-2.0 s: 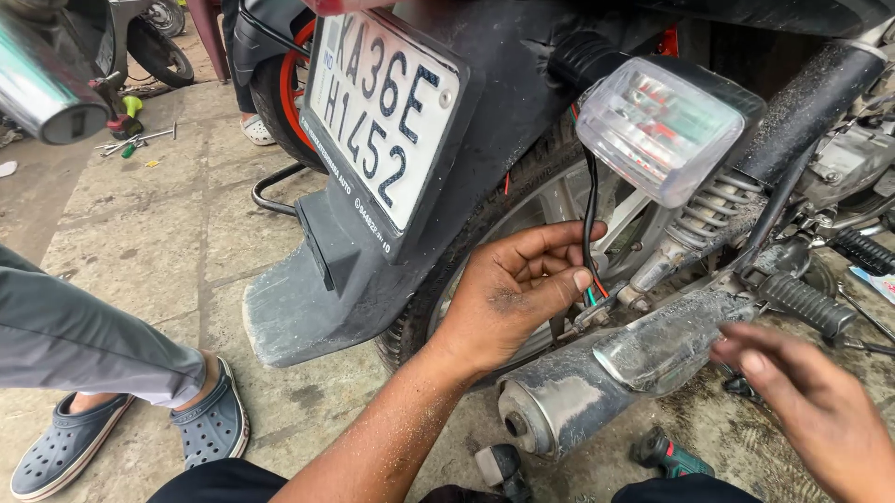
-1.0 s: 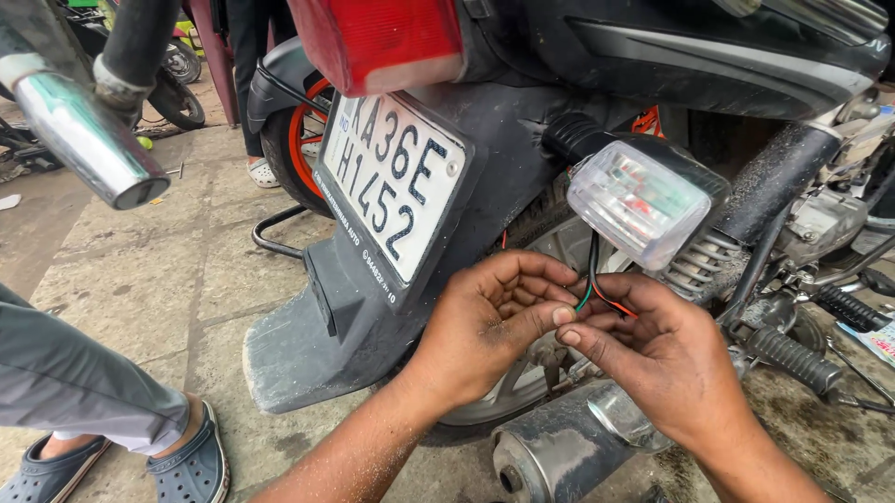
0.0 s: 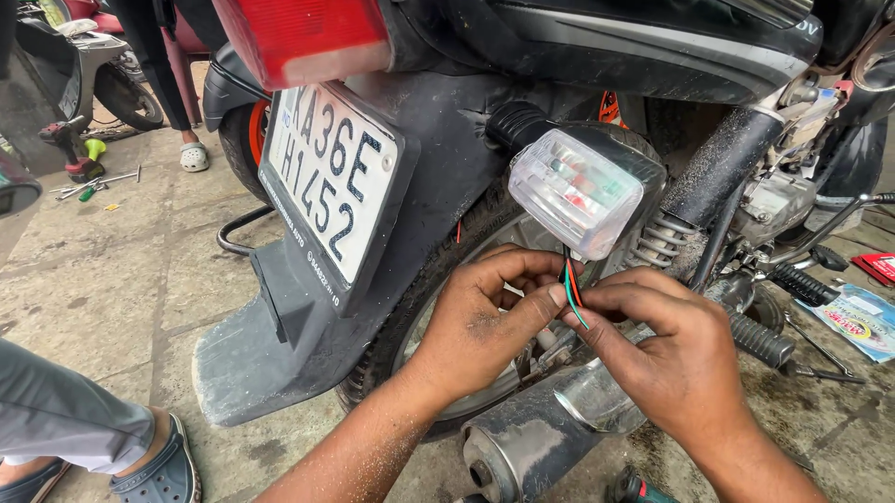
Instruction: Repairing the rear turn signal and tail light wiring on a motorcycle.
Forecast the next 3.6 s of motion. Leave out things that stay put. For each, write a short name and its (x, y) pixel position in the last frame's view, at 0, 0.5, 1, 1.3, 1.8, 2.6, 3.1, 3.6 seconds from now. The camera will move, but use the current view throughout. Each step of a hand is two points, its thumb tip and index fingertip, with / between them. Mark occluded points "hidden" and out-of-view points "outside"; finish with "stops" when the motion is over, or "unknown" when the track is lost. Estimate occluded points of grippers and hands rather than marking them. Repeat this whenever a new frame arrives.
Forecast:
black signal cable with green and orange wires: (569, 279) (559, 275) (548, 271) (550, 273) (554, 273) (551, 268) (543, 261) (533, 262)
left hand: (559, 295)/(568, 274) (555, 293)/(549, 284) (548, 290)/(538, 291) (546, 290)/(550, 296) (545, 292)/(528, 265) (564, 302)/(556, 291) (551, 294)/(545, 312) (540, 284)/(551, 274)
right hand: (579, 316)/(585, 296) (569, 321)/(581, 296) (568, 315)/(578, 298) (566, 314)/(572, 291) (577, 314)/(571, 294) (583, 311)/(572, 298) (568, 308)/(565, 275) (566, 297)/(549, 278)

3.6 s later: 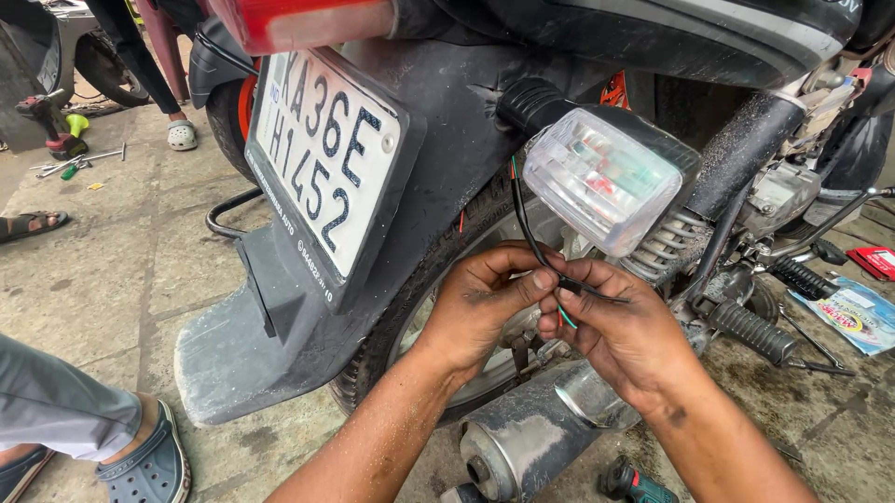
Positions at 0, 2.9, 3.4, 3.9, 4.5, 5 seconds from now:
black signal cable with green and orange wires: (537, 251) (500, 220) (514, 229) (526, 232) (529, 238) (518, 226)
large brass-handled scissors: hidden hidden (576, 359) (571, 348) (630, 376) (608, 377)
left hand: (544, 275)/(556, 264) (511, 237)/(508, 240) (529, 261)/(520, 264) (546, 269)/(538, 271) (532, 275)/(563, 247) (552, 264)/(558, 253)

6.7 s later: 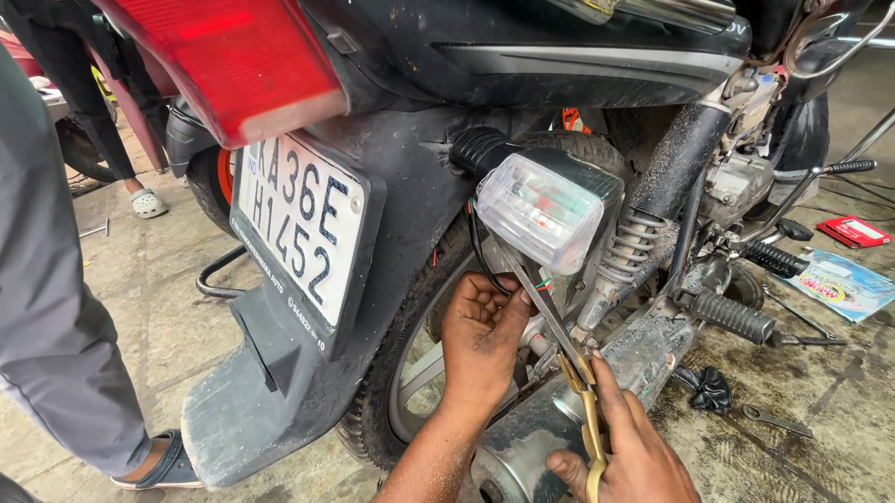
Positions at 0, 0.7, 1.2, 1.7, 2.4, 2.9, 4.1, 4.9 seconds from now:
black signal cable with green and orange wires: (484, 265) (483, 266) (492, 261) (466, 271) (466, 263) (489, 269) (491, 280) (506, 289)
large brass-handled scissors: (575, 366) (580, 355) (584, 351) (620, 366) (560, 396) (564, 375) stops
left hand: (526, 294)/(511, 288) (526, 292)/(510, 291) (534, 293)/(517, 291) (508, 289)/(498, 284) (505, 289)/(499, 286) (519, 296)/(519, 294) stops
right hand: (549, 447)/(603, 354) (558, 431)/(599, 339) (560, 421)/(602, 336) (633, 434)/(644, 383) (575, 461)/(576, 397) (552, 454)/(585, 360) (531, 444)/(580, 351) (526, 467)/(594, 353)

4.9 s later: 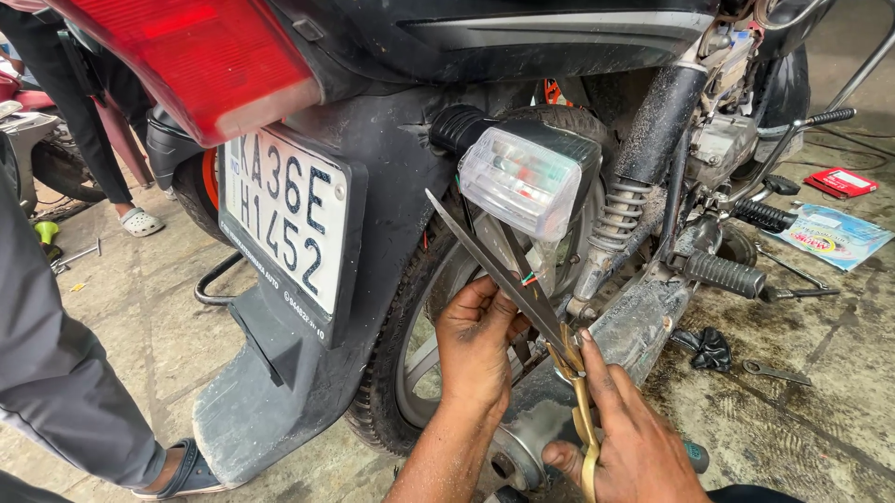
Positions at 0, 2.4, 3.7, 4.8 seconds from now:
black signal cable with green and orange wires: (501, 275) (439, 262) (479, 263) (481, 247)
left hand: (511, 286)/(518, 280) (457, 300)/(457, 273) (470, 296)/(456, 284) (416, 261)/(419, 249)
right hand: (536, 447)/(593, 330) (608, 315)/(590, 282) (522, 277)/(510, 256) (483, 277)/(476, 256)

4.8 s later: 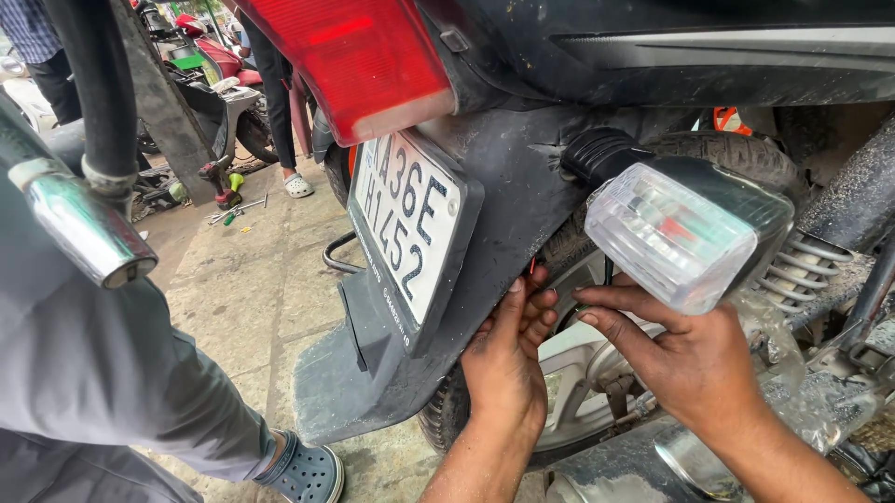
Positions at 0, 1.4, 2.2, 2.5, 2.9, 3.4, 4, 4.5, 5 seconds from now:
black signal cable with green and orange wires: (594, 291) (567, 277) (568, 276) (568, 277) (576, 274) (570, 275) (568, 273) stops
left hand: (518, 287)/(524, 274) (561, 320)/(555, 311) (563, 318)/(556, 308) (564, 321)/(557, 309) (581, 319)/(565, 295) (555, 307)/(567, 316) (572, 313)/(562, 307) (556, 343)/(528, 307) (549, 304)/(564, 308)
right hand: (589, 324)/(587, 298) (569, 310)/(572, 287) (579, 312)/(579, 286) (590, 312)/(576, 286) (599, 303)/(583, 280) (607, 306)/(578, 284) (606, 295)/(578, 282) (609, 284)/(577, 274) (603, 288)/(572, 280)

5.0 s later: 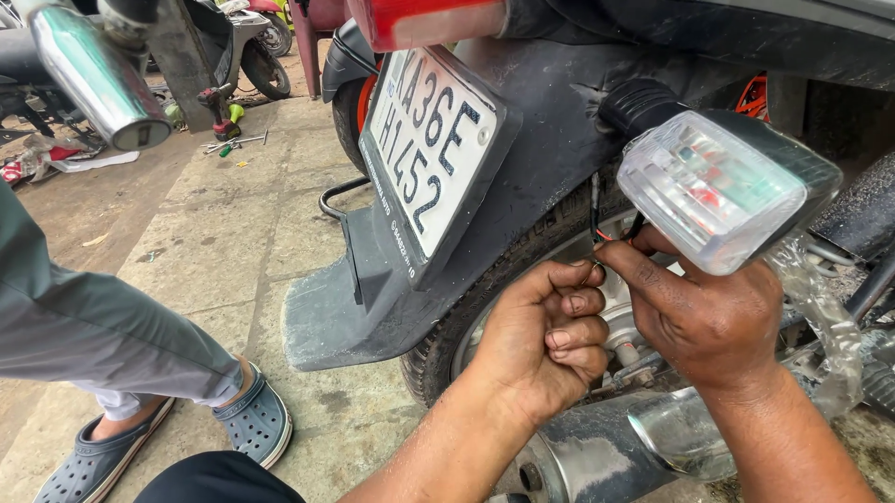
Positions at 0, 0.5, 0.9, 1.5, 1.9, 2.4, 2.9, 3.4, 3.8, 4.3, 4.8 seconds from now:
left hand: (576, 267)/(589, 273) (601, 284)/(587, 265) (561, 295)/(568, 276) (588, 269)/(590, 269) (569, 282)/(563, 247) (578, 280)/(575, 264) (587, 278)/(577, 272) (573, 289)/(564, 264) (580, 287)/(575, 271) (581, 283)/(573, 261) (565, 287)/(565, 272)
right hand: (634, 258)/(605, 244) (625, 258)/(604, 246) (627, 255)/(604, 245) (629, 256)/(608, 248) (625, 254)/(608, 245) (609, 256)/(601, 248) stops

